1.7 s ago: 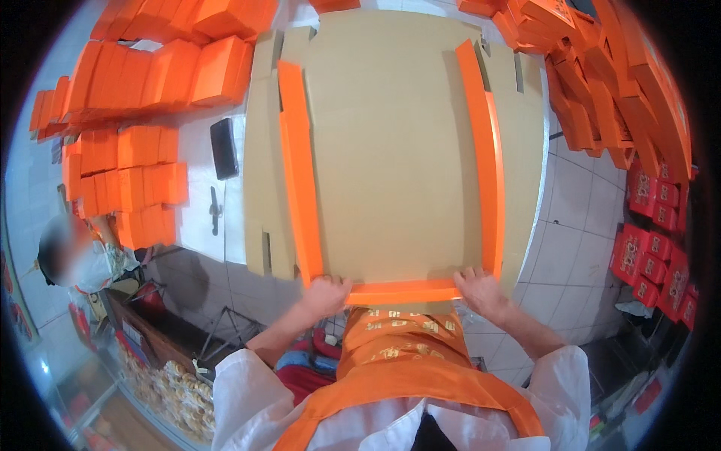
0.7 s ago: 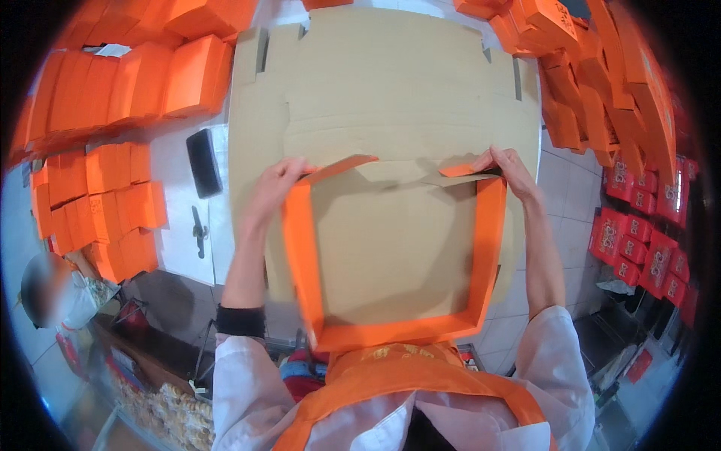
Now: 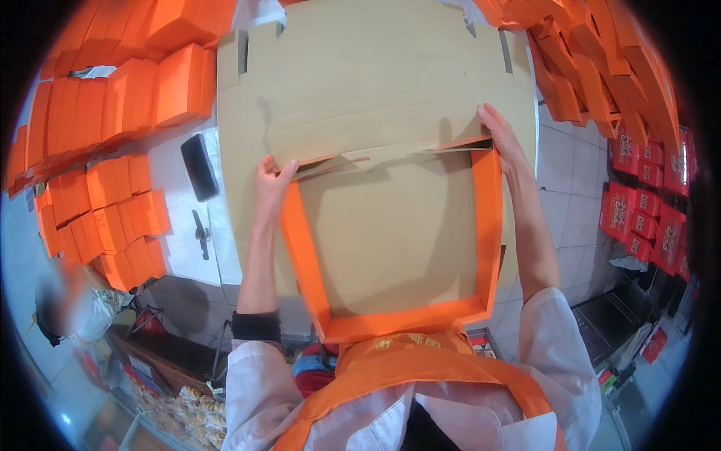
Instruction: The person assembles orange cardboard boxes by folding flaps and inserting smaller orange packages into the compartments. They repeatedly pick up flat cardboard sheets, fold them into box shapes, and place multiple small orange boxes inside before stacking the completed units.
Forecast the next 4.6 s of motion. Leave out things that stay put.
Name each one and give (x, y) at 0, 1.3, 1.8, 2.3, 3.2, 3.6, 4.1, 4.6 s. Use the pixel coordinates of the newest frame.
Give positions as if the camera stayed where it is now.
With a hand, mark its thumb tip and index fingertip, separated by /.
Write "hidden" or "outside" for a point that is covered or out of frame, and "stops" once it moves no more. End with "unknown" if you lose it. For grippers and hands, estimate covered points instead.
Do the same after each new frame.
large orange cardboard tray: (392, 239) (391, 242) (391, 234) (384, 196) (400, 196) stops
square orange box with calligraphy: hidden hidden outside outside outside (550, 110) (389, 188) (373, 172)
square orange box with calligraphy: hidden hidden outside outside (520, 13) (501, 105) (446, 240) (447, 223)
left hand: (295, 162)/(268, 158) (319, 190)/(321, 160) (284, 177)/(285, 168) (275, 122)/(286, 95) outside (529, 144)/(488, 96) (362, 214)/(365, 203) (349, 205)/(351, 198)
right hand: (481, 109)/(481, 108) (467, 164)/(460, 136) (476, 148)/(471, 138) (489, 112)/(490, 91) (533, 22)/(535, 6) (573, 173)/(562, 145) (463, 264)/(464, 247) (477, 246)/(475, 235)

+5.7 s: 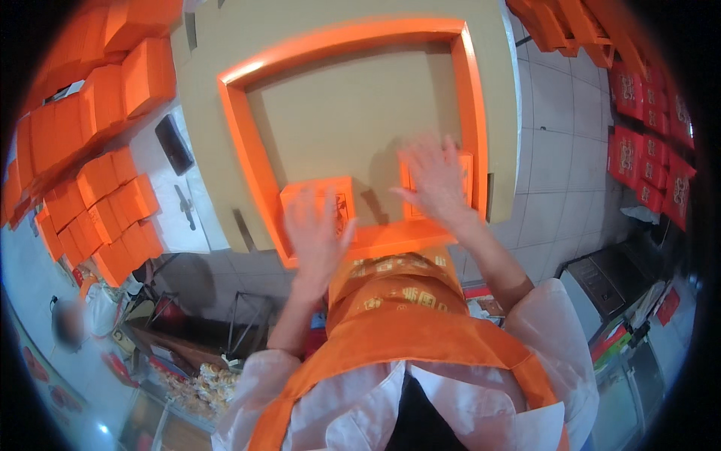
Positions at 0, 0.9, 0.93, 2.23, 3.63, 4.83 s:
square orange box with calligraphy: outside outside outside outside (417, 70) (417, 70)
square orange box with calligraphy: outside outside outside hidden outside (284, 103)
left hand: (344, 218)/(327, 189) outside outside outside outside (286, 153)/(269, 116)
right hand: (405, 184)/(409, 151) outside outside outside outside (309, 141)/(311, 88)

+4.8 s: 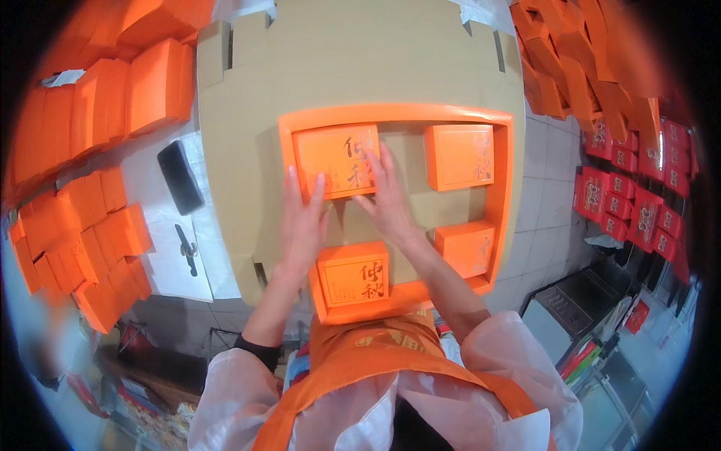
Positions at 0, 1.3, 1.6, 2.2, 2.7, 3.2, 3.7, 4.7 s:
square orange box with landscape picture: hidden hidden hidden hidden hidden hidden (26, 313) (256, 322)
left hand: (324, 210)/(321, 173) (291, 207)/(270, 177) unknown
right hand: (352, 202)/(367, 151) (322, 189)/(306, 172) (195, 203)/(179, 188) (297, 213)/(296, 200) (274, 201)/(272, 196) (273, 215)/(274, 208) (78, 266)/(97, 188) (414, 209)/(397, 178)

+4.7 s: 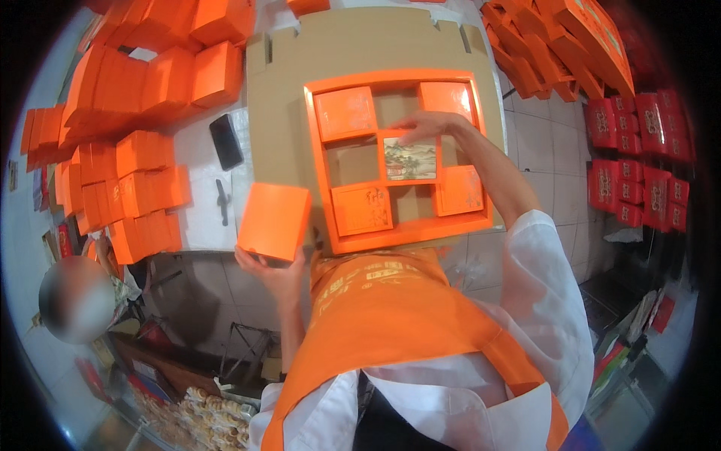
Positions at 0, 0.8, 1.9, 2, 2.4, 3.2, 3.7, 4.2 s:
square orange box with landscape picture: (409, 158) (363, 166) (354, 160) stops
square orange box with landscape picture: (274, 221) (279, 225) (407, 162) (431, 167) (436, 157) (433, 193) (449, 140) (454, 151)
left hand: (297, 248)/(237, 244) (304, 251)/(243, 247) (404, 225)/(381, 183) (399, 214)/(359, 170) (388, 180)/(403, 174) (413, 178)/(402, 152) (430, 147)/(407, 123) (431, 159)/(418, 145)
right hand: (402, 144)/(390, 130) (356, 142)/(352, 138) (433, 174)/(426, 159) (455, 183)/(451, 157) (476, 186)/(450, 166) (435, 211)/(432, 194) (466, 174)/(468, 169) (476, 176)/(485, 165)

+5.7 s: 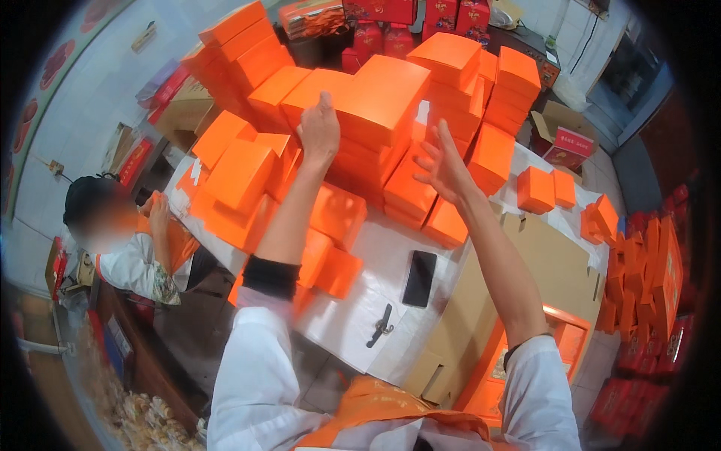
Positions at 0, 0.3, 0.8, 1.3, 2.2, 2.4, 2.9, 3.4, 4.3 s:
long orange box with picture strip: (383, 92) (384, 92) (463, 294) (510, 377) (542, 366) (567, 372) (547, 358) (531, 347) (542, 334)
long orange box with picture strip: (377, 133) (377, 136) (403, 284) (472, 373) (476, 370) (476, 371) (475, 370) (477, 371) (506, 382)
left hand: (322, 92)/(327, 96) (333, 95)/(343, 108) (419, 271)/(432, 264) (484, 362)/(483, 346) (479, 364)/(474, 349) (480, 366)/(473, 350) (478, 364)/(469, 350) (479, 365)/(469, 350) (509, 375)/(500, 355)
right hand: (446, 123)/(431, 131) (411, 100)/(402, 114) (488, 317)/(458, 300) (519, 388)/(513, 372) (548, 383)/(549, 372) (556, 393)/(553, 382) (539, 360)/(529, 354) (527, 370)/(517, 374) (521, 402)/(511, 391)

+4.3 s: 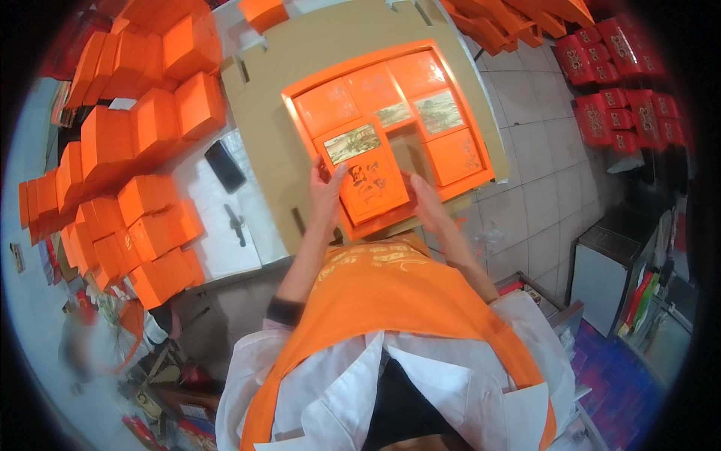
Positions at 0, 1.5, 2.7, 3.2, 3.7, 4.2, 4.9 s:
large orange cardboard tray: (389, 135) (389, 135) (389, 135) (388, 133) (396, 136) (520, 135) (612, 50)
long orange box with picture strip: (363, 171) (416, 166) (405, 158) (410, 162) stops
left hand: (342, 164)/(326, 153) (401, 170)/(392, 165) (407, 189)/(386, 156) (335, 196)/(312, 186) (336, 211)/(327, 203) (463, 204)/(437, 181) (582, 47)/(562, 21)
right hand: (415, 176)/(402, 172) (445, 180)/(444, 170) (423, 180)/(432, 156) (479, 163)/(486, 158) (479, 170)/(482, 165) (567, 203)/(565, 190) (635, 137)/(632, 127)

